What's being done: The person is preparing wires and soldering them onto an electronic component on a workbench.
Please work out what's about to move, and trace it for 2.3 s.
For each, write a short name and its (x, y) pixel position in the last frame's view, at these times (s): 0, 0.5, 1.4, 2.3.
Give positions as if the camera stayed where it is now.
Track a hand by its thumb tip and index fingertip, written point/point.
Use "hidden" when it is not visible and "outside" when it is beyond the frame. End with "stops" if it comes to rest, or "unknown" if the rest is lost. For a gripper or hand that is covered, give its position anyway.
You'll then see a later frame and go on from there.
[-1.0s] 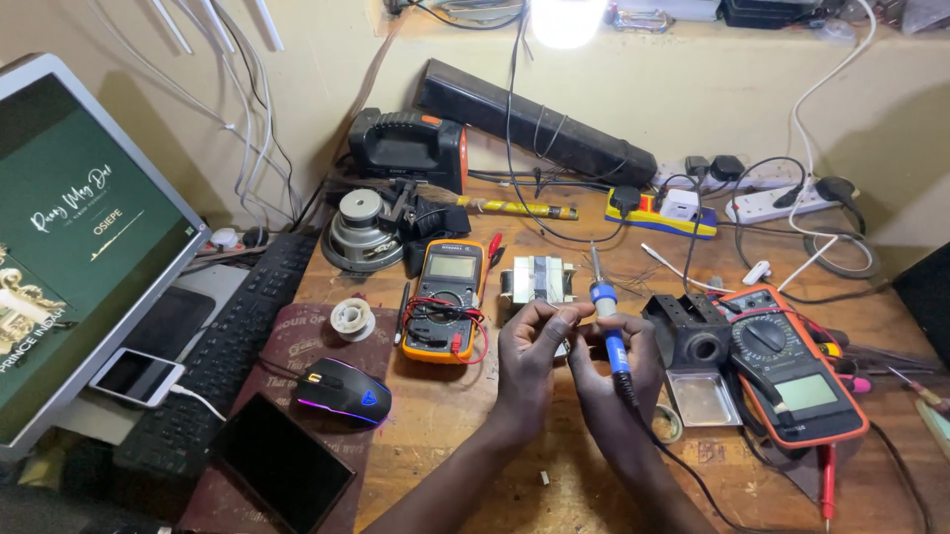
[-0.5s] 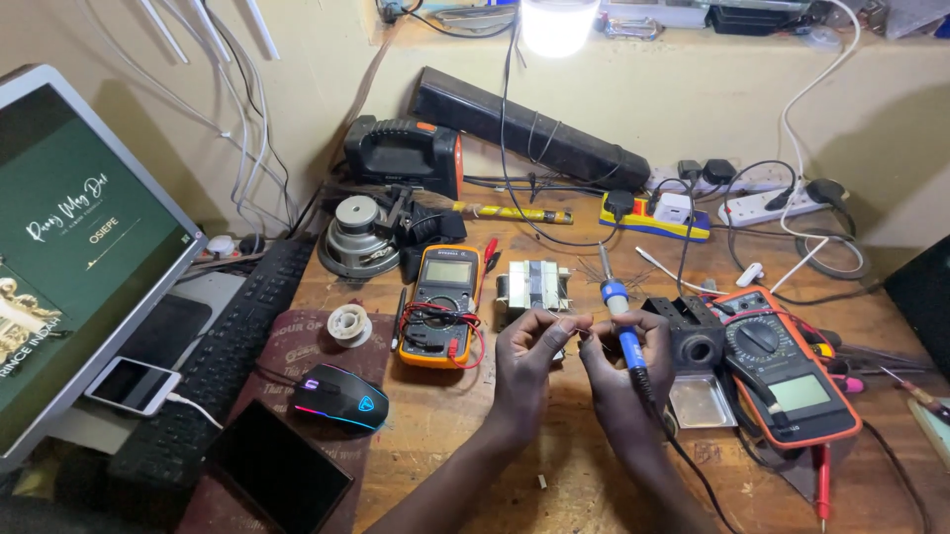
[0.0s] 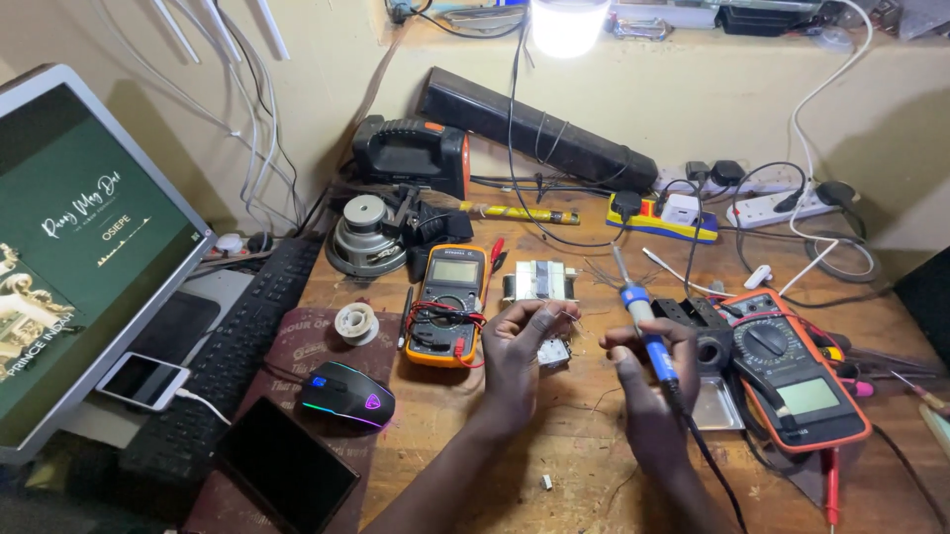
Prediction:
blue soldering iron: (650, 335) (662, 351) (639, 336) (646, 333)
thin wire: (574, 316) (574, 316) (589, 335) (598, 342)
left hand: (560, 303)/(568, 306) (560, 302)/(571, 303) (583, 319)/(590, 324) (598, 334)/(603, 335)
right hand: (620, 352)/(645, 330) (662, 366)/(663, 357) (598, 353)/(632, 331) (615, 349)/(647, 331)

